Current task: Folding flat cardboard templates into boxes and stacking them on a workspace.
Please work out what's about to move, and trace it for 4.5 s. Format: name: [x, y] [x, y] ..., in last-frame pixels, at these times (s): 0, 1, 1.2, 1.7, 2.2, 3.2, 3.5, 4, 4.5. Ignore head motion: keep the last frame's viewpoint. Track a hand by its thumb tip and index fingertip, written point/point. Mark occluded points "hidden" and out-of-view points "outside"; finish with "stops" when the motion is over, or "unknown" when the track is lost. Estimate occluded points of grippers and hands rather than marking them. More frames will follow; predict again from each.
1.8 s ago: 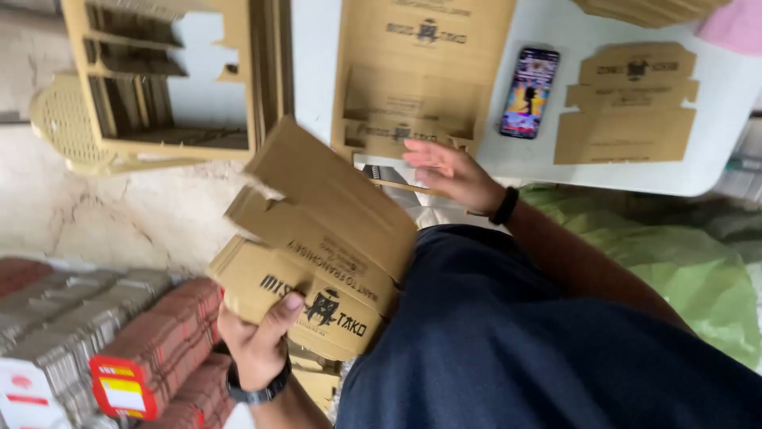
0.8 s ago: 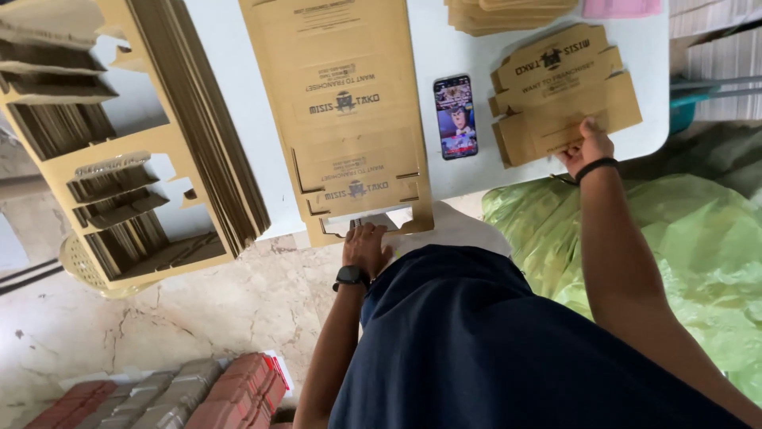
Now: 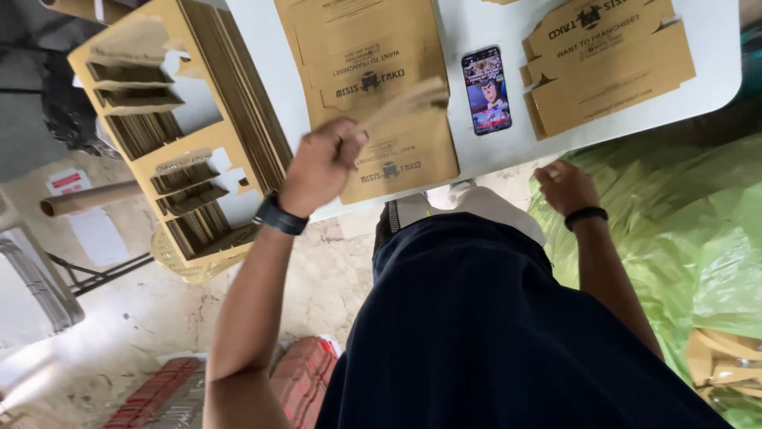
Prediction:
bundle of large die-cut cardboard sheets: [369, 72] [526, 157] [510, 144] [336, 86] [357, 148] [395, 132] [401, 127] [396, 80] [365, 36]
right hand: [537, 170]/[543, 177] [468, 172]/[474, 158] [486, 168]/[493, 154] [426, 194]/[433, 191] [388, 175]/[392, 170] [497, 212]/[506, 191] [474, 202]/[504, 176] [479, 184]/[484, 188] [462, 148]/[459, 136]

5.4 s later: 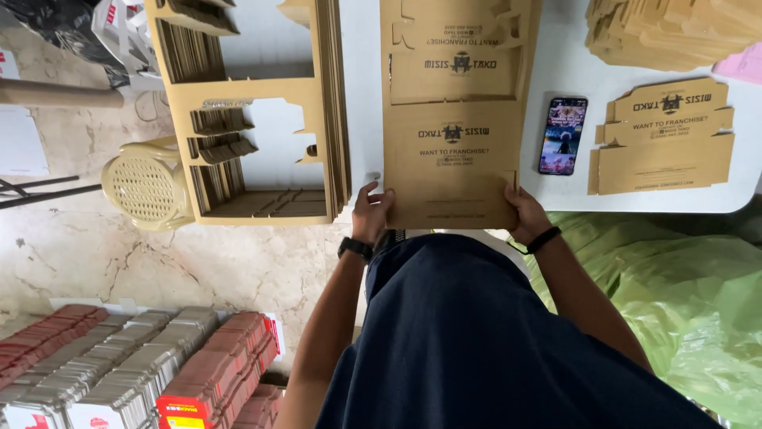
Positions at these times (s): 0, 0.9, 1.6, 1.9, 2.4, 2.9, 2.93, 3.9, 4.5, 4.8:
bundle of large die-cut cardboard sheets: [456, 105] [456, 108] [447, 104] [451, 106] [452, 108] [456, 110] [456, 110] [457, 121] [454, 117] [455, 111]
left hand: [391, 192]/[375, 185] [398, 201]/[386, 201] [396, 179]/[384, 182] [395, 173]/[385, 174] [396, 174]/[388, 173] [397, 175]/[387, 173] [397, 175]/[387, 173] [429, 208]/[429, 216] [438, 216]/[434, 218] [434, 218]/[433, 221]
right hand: [505, 182]/[500, 180] [406, 207]/[421, 214] [388, 188]/[411, 206] [389, 179]/[412, 202] [399, 178]/[413, 198] [422, 174]/[425, 187] [425, 171]/[429, 185] [436, 214]/[455, 216] [442, 204]/[455, 212] [440, 205]/[456, 212]

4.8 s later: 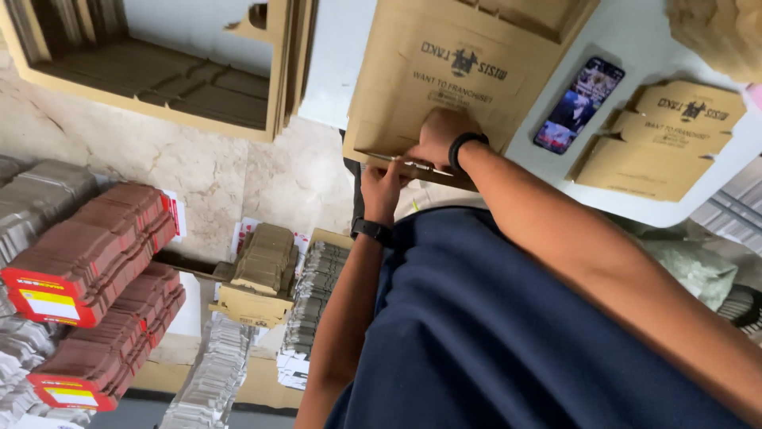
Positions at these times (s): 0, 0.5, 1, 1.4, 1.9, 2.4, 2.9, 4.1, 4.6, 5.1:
bundle of large die-cut cardboard sheets: [476, 26] [478, 29] [472, 21] [474, 16] [473, 13] [476, 14] [467, 22] [475, 26] [467, 28] [492, 27]
left hand: [399, 159]/[396, 161] [379, 140]/[360, 151] [371, 144]/[352, 142] [366, 125]/[344, 134] [359, 122]/[350, 131] [358, 132]/[340, 126] [381, 145]/[337, 114] [453, 155]/[516, 101] [385, 51]/[360, 27] [422, 39]/[403, 44]
right hand: [415, 152]/[432, 168] [369, 148]/[398, 164] [366, 137]/[386, 154] [384, 130]/[390, 149] [387, 128]/[384, 143] [373, 126]/[388, 146] [489, 167]/[469, 177] [498, 170]/[477, 197] [479, 175]/[462, 202] [456, 87]/[442, 121]

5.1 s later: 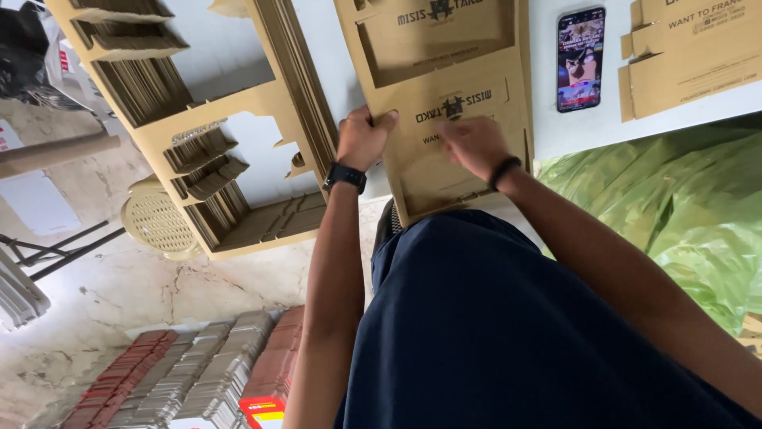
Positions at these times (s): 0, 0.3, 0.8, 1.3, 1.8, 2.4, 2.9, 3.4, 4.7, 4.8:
bundle of large die-cut cardboard sheets: [443, 74] [437, 75] [445, 71] [447, 74] [456, 75] [445, 72] [436, 77] [431, 83] [428, 79] [429, 77]
left hand: [400, 114]/[392, 123] [387, 113]/[376, 122] [401, 117]/[385, 132] [406, 127]/[398, 136] [416, 131]/[404, 140] [403, 127]/[390, 140] [389, 106]/[370, 116] [375, 115]/[367, 124] [391, 174]/[378, 175] [393, 172]/[379, 176]
right hand: [441, 127]/[448, 154] [393, 124]/[416, 145] [400, 121]/[418, 138] [420, 128]/[430, 145] [424, 137]/[439, 146] [409, 123]/[421, 144] [389, 115]/[414, 141] [401, 140]/[417, 146] [405, 170]/[421, 179] [404, 176]/[420, 180]

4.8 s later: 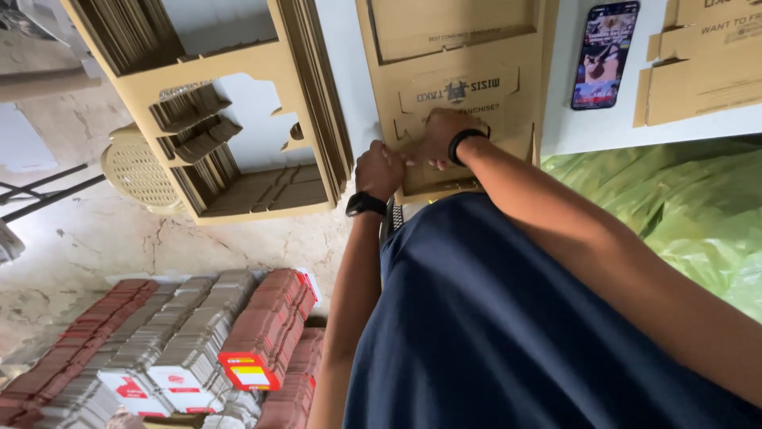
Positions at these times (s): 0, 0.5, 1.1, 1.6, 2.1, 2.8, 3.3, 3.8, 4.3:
left hand: [401, 153]/[386, 155] [417, 148]/[398, 148] [395, 133]/[386, 138] [398, 126]/[378, 116] [399, 122]/[391, 112] [405, 121]/[387, 105] [394, 99]/[391, 103] [409, 103]/[403, 109] [420, 87]/[406, 88]
right hand: [416, 161]/[431, 167] [411, 150]/[426, 164] [412, 151]/[423, 162] [410, 162]/[427, 168] [416, 142]/[427, 167] [418, 150]/[427, 160] [408, 155]/[422, 161] [413, 140]/[424, 159] [411, 146]/[418, 154]

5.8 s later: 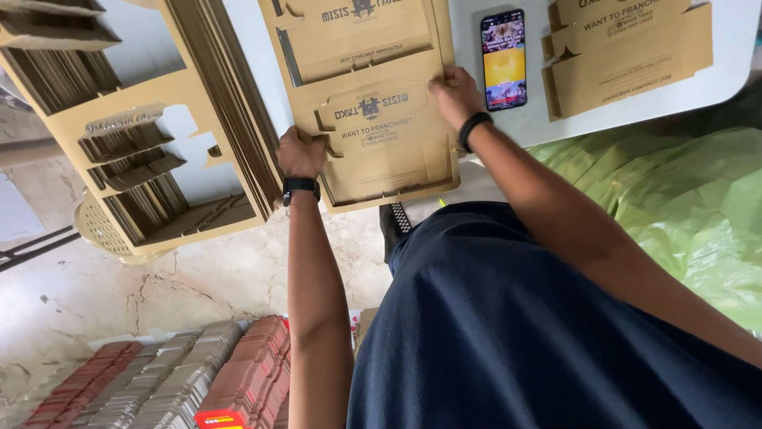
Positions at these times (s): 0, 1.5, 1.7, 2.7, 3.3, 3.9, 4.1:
left hand: [320, 143]/[312, 136] [419, 91]/[336, 77] [409, 117]/[336, 75] [430, 111]/[348, 67] [415, 126]/[354, 69] [428, 115]/[356, 67] [407, 124]/[352, 70]
right hand: [434, 82]/[435, 76] [408, 87]/[432, 93] [405, 85]/[429, 101] [441, 122]/[449, 126] [435, 135]/[439, 138] [429, 133]/[435, 140] [430, 135]/[432, 141]

